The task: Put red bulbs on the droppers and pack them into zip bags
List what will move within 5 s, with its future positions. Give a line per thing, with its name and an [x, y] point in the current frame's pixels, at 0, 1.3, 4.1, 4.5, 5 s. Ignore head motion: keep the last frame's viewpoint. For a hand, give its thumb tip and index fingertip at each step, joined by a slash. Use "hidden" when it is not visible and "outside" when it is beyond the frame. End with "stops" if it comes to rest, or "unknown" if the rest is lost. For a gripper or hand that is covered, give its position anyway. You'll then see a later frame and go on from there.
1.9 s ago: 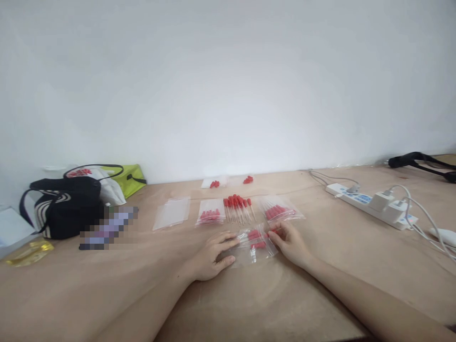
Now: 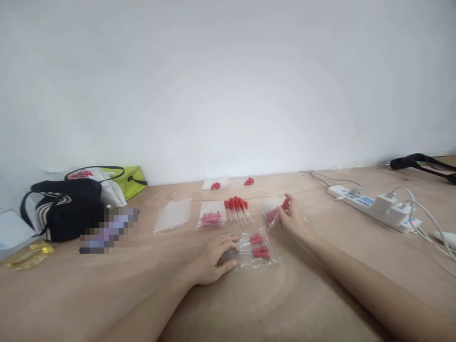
clear zip bag: [254, 249] [255, 252] [283, 215] stops
dropper with red bulb: [280, 212] [265, 240] hidden hidden hidden
left hand: [234, 264]/[240, 254] [235, 265]/[243, 249] [235, 263]/[242, 242] [194, 217]/[192, 210] [179, 221]/[180, 226]
right hand: [277, 208]/[283, 195] [268, 238]/[269, 233] [292, 208]/[294, 206] [258, 221]/[255, 221] [249, 215]/[247, 209]

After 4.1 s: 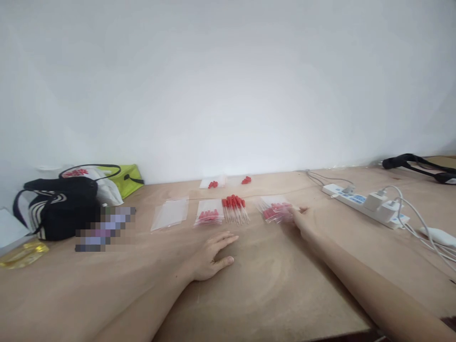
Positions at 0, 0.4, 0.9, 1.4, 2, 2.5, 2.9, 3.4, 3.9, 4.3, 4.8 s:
clear zip bag: [170, 214] [169, 211] [173, 210] [207, 211] [250, 250] [250, 250] [246, 246] [246, 245] stops
dropper with red bulb: [245, 209] [245, 209] [243, 207] [281, 211] [280, 219] [277, 222] [260, 240] [252, 242] [245, 242] stops
dropper with red bulb: hidden hidden hidden hidden hidden hidden [245, 209] [245, 209] [245, 209] [245, 206] [265, 203]
left hand: [232, 259]/[238, 239] [191, 215]/[189, 209] [176, 220]/[178, 225] [198, 221]/[205, 216] [236, 269]/[243, 246] [238, 274]/[244, 246] [234, 262]/[242, 239] [229, 259]/[235, 245] [227, 253]/[234, 244] stops
right hand: [288, 206]/[290, 204] [255, 219]/[252, 219] [246, 213]/[244, 207] [274, 214]/[281, 200] [279, 215]/[289, 203] [274, 218]/[279, 209] [269, 241]/[269, 237] [258, 242]/[255, 245] [266, 225]/[260, 228] [243, 209]/[242, 204] [262, 206]/[264, 189]

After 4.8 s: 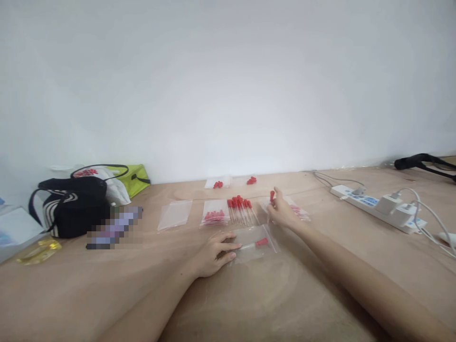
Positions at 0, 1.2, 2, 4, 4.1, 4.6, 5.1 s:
dropper with red bulb: [272, 204] [257, 237] hidden hidden hidden hidden hidden
dropper with red bulb: [252, 211] [252, 211] [275, 201] [249, 236] [249, 236] [249, 236] hidden
dropper with red bulb: hidden hidden [248, 210] [263, 198] [276, 199] [283, 222] [260, 235]
right hand: [268, 207]/[271, 190] [266, 232]/[266, 241] [271, 201]/[278, 185] [258, 204]/[259, 189] [273, 201]/[281, 185] [282, 216]/[288, 213] [269, 231]/[270, 225]

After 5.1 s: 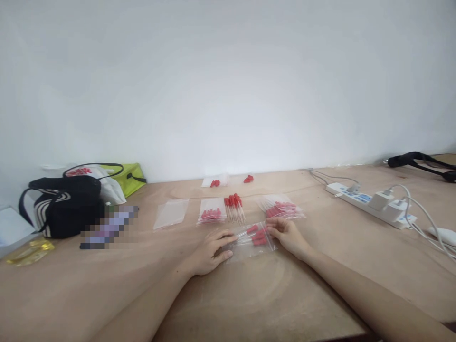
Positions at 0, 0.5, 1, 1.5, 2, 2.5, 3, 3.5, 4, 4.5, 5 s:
clear zip bag: [250, 240] [251, 240] [248, 239] [250, 238] [253, 238] [253, 239] [253, 241] [254, 243] [259, 246] [269, 209] [267, 208]
dropper with red bulb: [242, 209] [242, 209] [260, 209] [282, 209] [277, 221] [267, 229] [253, 235] hidden hidden hidden hidden
left hand: [230, 253]/[239, 241] [230, 253]/[240, 243] [230, 255]/[240, 243] [230, 253]/[240, 243] [230, 253]/[240, 242] [230, 253]/[240, 241] [230, 253]/[240, 240] [230, 253]/[241, 242] [233, 259]/[241, 240] [220, 232]/[224, 222] [181, 216]/[173, 210]
right hand: [265, 228]/[266, 223] [263, 219]/[261, 218] unknown

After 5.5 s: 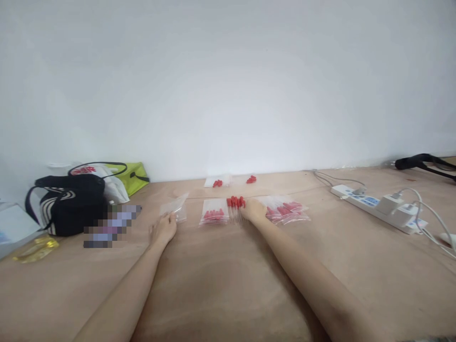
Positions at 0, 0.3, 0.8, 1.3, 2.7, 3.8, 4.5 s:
clear zip bag: [175, 207] [208, 197] [253, 251] hidden [257, 247] [254, 251] [257, 248]
dropper with red bulb: [243, 207] [243, 204] [294, 219] [283, 225] [261, 248] [257, 251] [257, 251]
dropper with red bulb: hidden hidden hidden [246, 210] [246, 210] [245, 206] [293, 219]
left hand: [173, 213]/[174, 213] [197, 216]/[203, 206] [239, 271]/[248, 249] unknown
right hand: [244, 207]/[245, 208] [245, 204]/[245, 206] [286, 220]/[298, 205] [282, 219]/[290, 209] [267, 250]/[265, 253] [245, 206]/[246, 200] [293, 214]/[298, 209]

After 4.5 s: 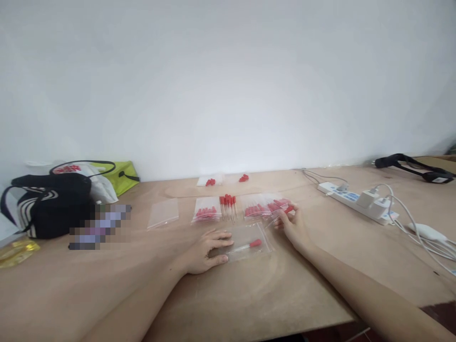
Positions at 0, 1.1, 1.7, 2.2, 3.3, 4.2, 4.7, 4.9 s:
dropper with red bulb: [281, 215] [248, 238] hidden hidden hidden hidden hidden hidden
dropper with red bulb: [234, 206] [234, 206] [234, 206] hidden [257, 228] hidden hidden hidden
dropper with red bulb: hidden hidden hidden hidden [232, 207] [232, 207] [230, 203] [246, 202]
left hand: [228, 260]/[235, 245] [228, 259]/[234, 237] [227, 259]/[234, 246] [227, 260]/[234, 246] [226, 259]/[231, 234] [227, 260]/[235, 247] stops
right hand: [281, 210]/[287, 205] [258, 235]/[263, 244] [238, 208]/[237, 209] unknown

